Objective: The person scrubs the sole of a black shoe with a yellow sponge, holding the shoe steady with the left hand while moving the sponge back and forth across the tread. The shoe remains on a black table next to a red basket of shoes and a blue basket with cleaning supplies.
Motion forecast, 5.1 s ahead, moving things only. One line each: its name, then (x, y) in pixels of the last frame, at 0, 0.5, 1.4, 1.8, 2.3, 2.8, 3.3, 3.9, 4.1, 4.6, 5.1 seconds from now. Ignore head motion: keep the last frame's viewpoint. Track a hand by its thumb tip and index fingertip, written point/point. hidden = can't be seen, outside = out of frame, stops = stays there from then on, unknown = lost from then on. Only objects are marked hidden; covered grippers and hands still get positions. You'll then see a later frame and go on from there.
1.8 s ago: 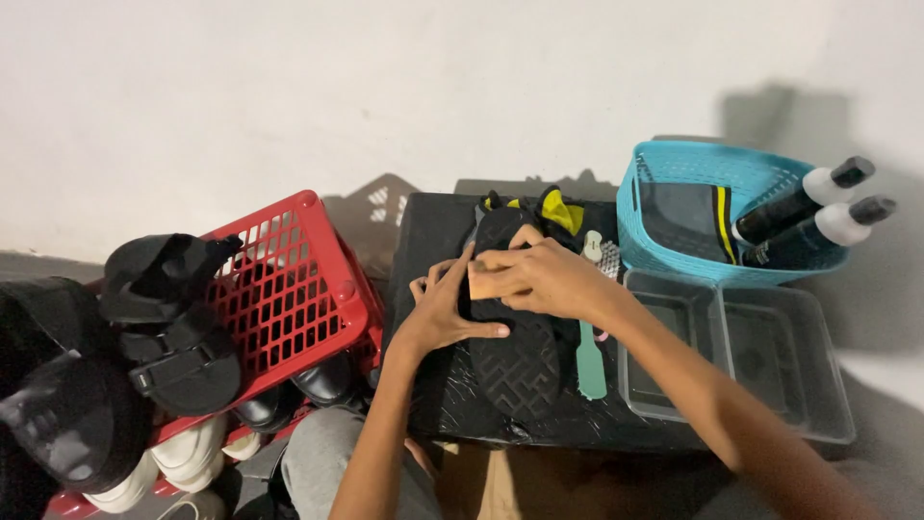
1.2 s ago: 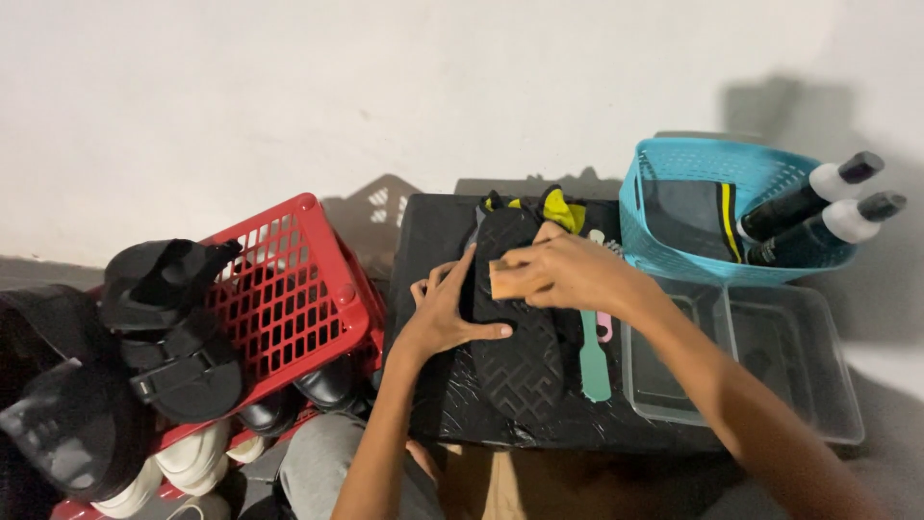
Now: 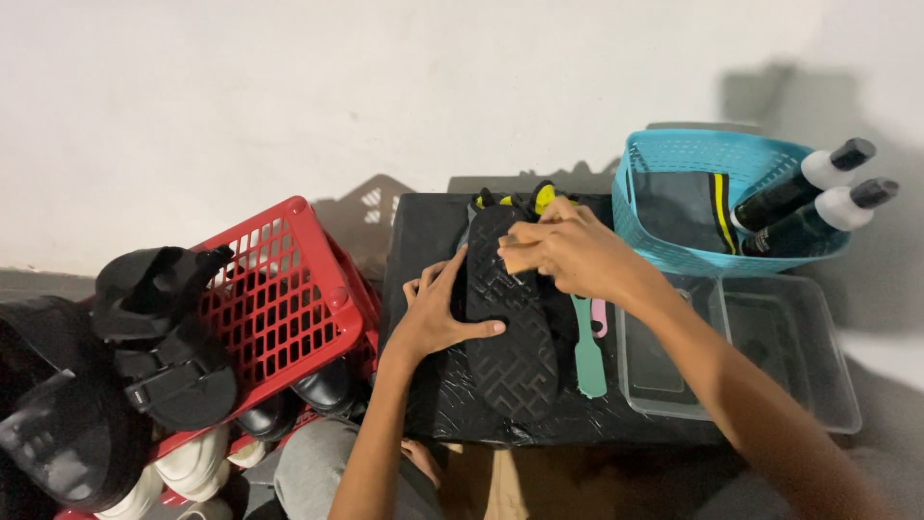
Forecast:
right hand: (544, 270)/(531, 267) (540, 291)/(528, 280) (548, 280)/(541, 274) (542, 263)/(537, 269) (556, 272)/(540, 272) (561, 275)/(528, 271) (561, 267)/(535, 261) (557, 274)/(538, 274) (557, 273)/(535, 273) (553, 276)/(527, 283) (558, 271)/(530, 287)

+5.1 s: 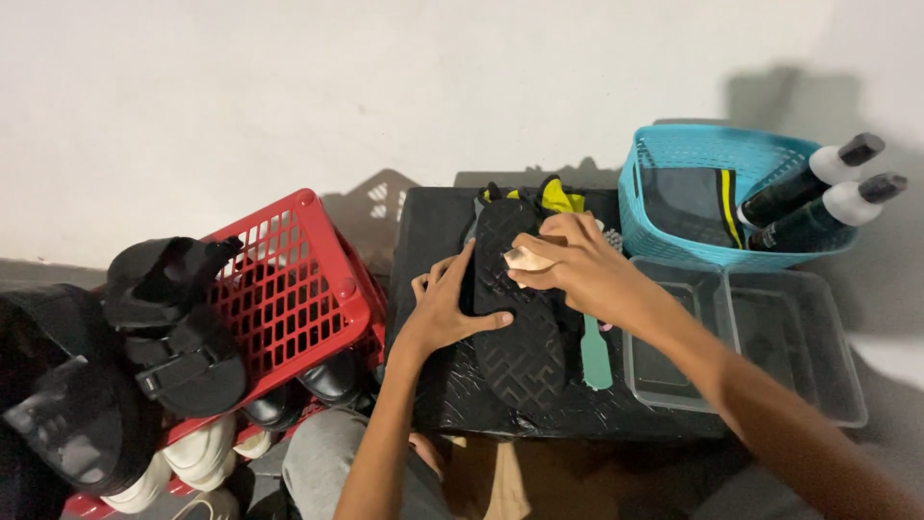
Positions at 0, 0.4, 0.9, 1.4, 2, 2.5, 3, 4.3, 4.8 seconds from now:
right hand: (563, 270)/(535, 286) (571, 264)/(542, 287) (570, 278)/(526, 279) (557, 273)/(516, 270) (557, 271)/(534, 270) (561, 287)/(539, 287) (555, 280)/(534, 279) (502, 274)/(497, 272) (513, 287)/(532, 258)

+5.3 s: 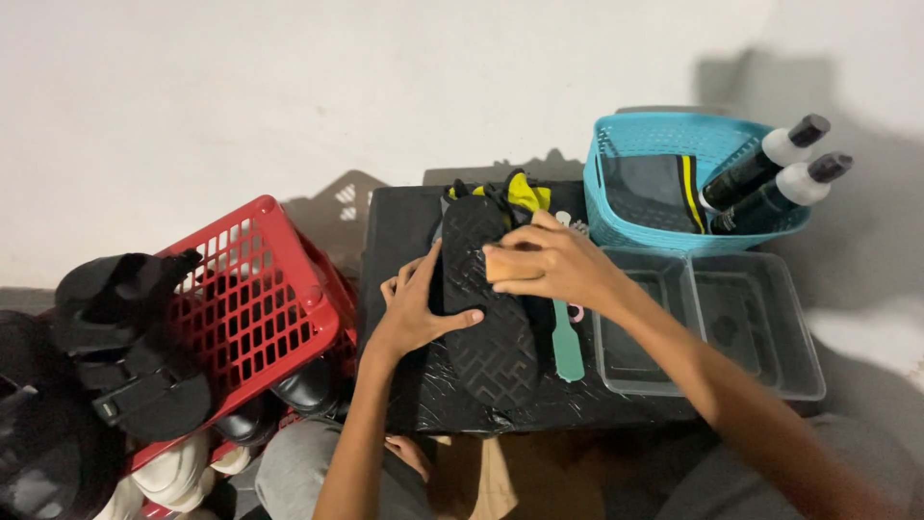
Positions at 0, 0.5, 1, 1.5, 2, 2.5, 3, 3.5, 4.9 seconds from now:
tan wooden scrubbing brush: (508, 266) (518, 247) (516, 269) (515, 263) (519, 251) (520, 260) (514, 243) (513, 275) (502, 276)
left hand: (484, 319)/(441, 242) (485, 319)/(440, 243) (485, 321)/(440, 245) (480, 319)/(434, 244) (479, 323)/(436, 246) (484, 319)/(440, 243) (475, 326)/(436, 220) (469, 336)/(434, 226) (474, 334)/(427, 233)
right hand: (476, 258)/(506, 250) (497, 264)/(525, 255) (492, 282)/(506, 249) (527, 284)/(493, 252) (539, 275)/(509, 248) (534, 274)/(511, 259) (521, 270)/(511, 239) (531, 301)/(506, 287) (518, 297)/(500, 277)

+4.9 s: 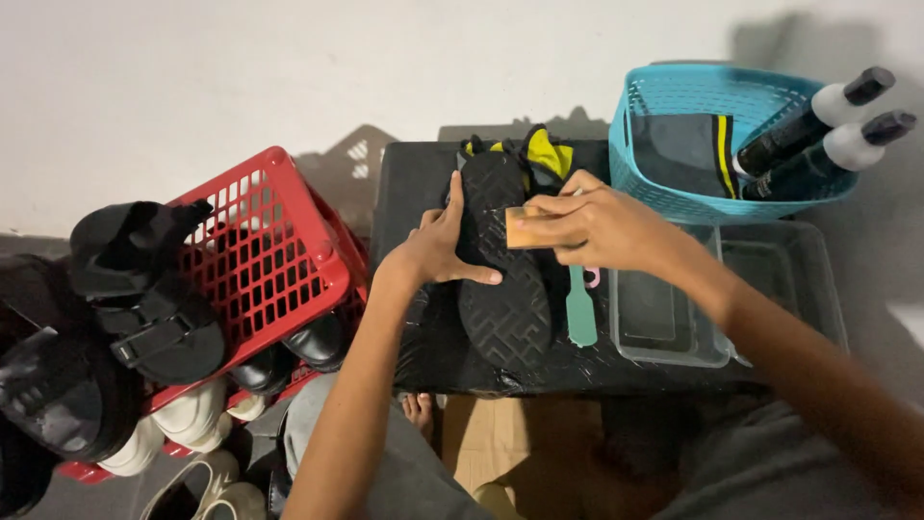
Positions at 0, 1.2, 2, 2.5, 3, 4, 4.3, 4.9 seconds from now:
tan wooden scrubbing brush: (531, 227) (532, 208) (533, 213) (525, 224) (528, 199) (522, 228) stops
right hand: (547, 250)/(529, 228) (549, 236)/(525, 220) (548, 232)/(539, 222) (535, 249)/(528, 240) (543, 219)/(525, 186) (541, 245)/(505, 230) (539, 249)/(512, 230) (543, 247)/(516, 234)

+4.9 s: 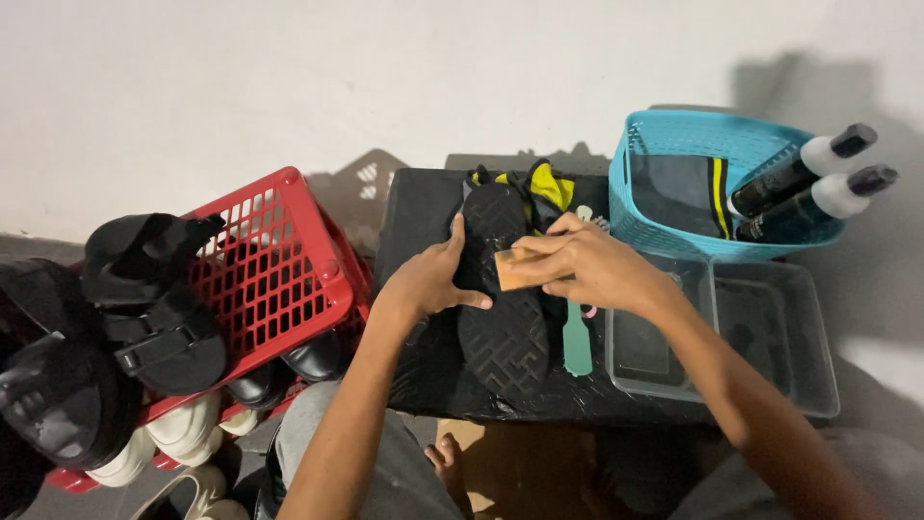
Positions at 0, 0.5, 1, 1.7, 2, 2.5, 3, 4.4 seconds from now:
tan wooden scrubbing brush: (520, 267) (524, 233) (522, 234) (509, 240) (505, 238) (498, 245) (506, 235) (499, 245)
left hand: (487, 310)/(458, 220) (487, 308)/(458, 222) (485, 308)/(458, 221) (488, 308)/(458, 223) (488, 310)/(456, 222) (485, 306)/(455, 221) (508, 299)/(448, 214) (519, 301)/(455, 223)
right hand: (544, 285)/(517, 271) (531, 264)/(531, 255) (536, 260)/(524, 251) (536, 265)/(520, 269) (533, 263)/(514, 262) (521, 255)/(498, 240) (522, 244)/(517, 230) (527, 267)/(520, 261)

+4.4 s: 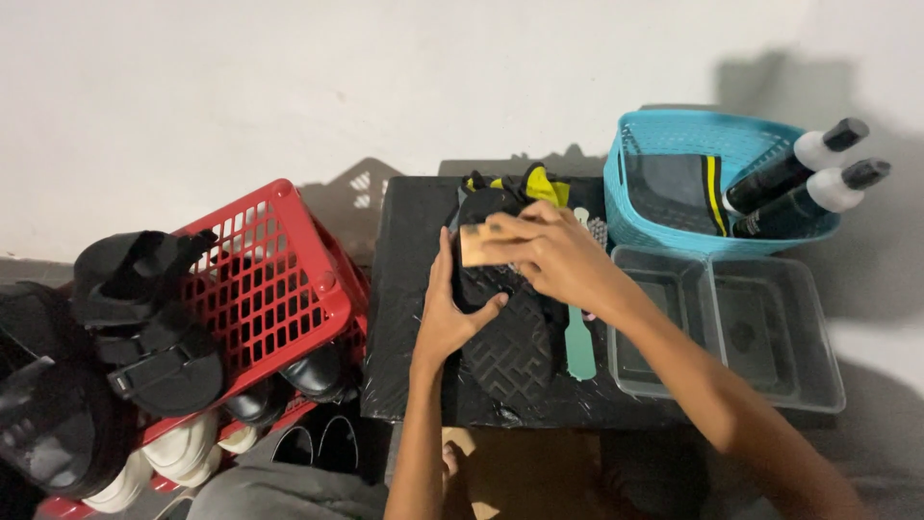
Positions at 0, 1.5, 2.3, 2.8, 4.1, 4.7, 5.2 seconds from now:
tan wooden scrubbing brush: (487, 244) (490, 250) (486, 247) (483, 254) (482, 249) (481, 273) (480, 254)
left hand: (509, 298)/(443, 224) (523, 326)/(418, 223) (515, 299)/(433, 226) (515, 297)/(456, 228) (439, 256)/(451, 231) (444, 262)/(450, 236) (448, 261)/(453, 233)
right hand: (515, 264)/(507, 259) (509, 271)/(490, 259) (498, 276)/(488, 272) (501, 274)/(494, 271) (500, 272)/(484, 260) (509, 276)/(490, 262) (504, 273)/(483, 255)

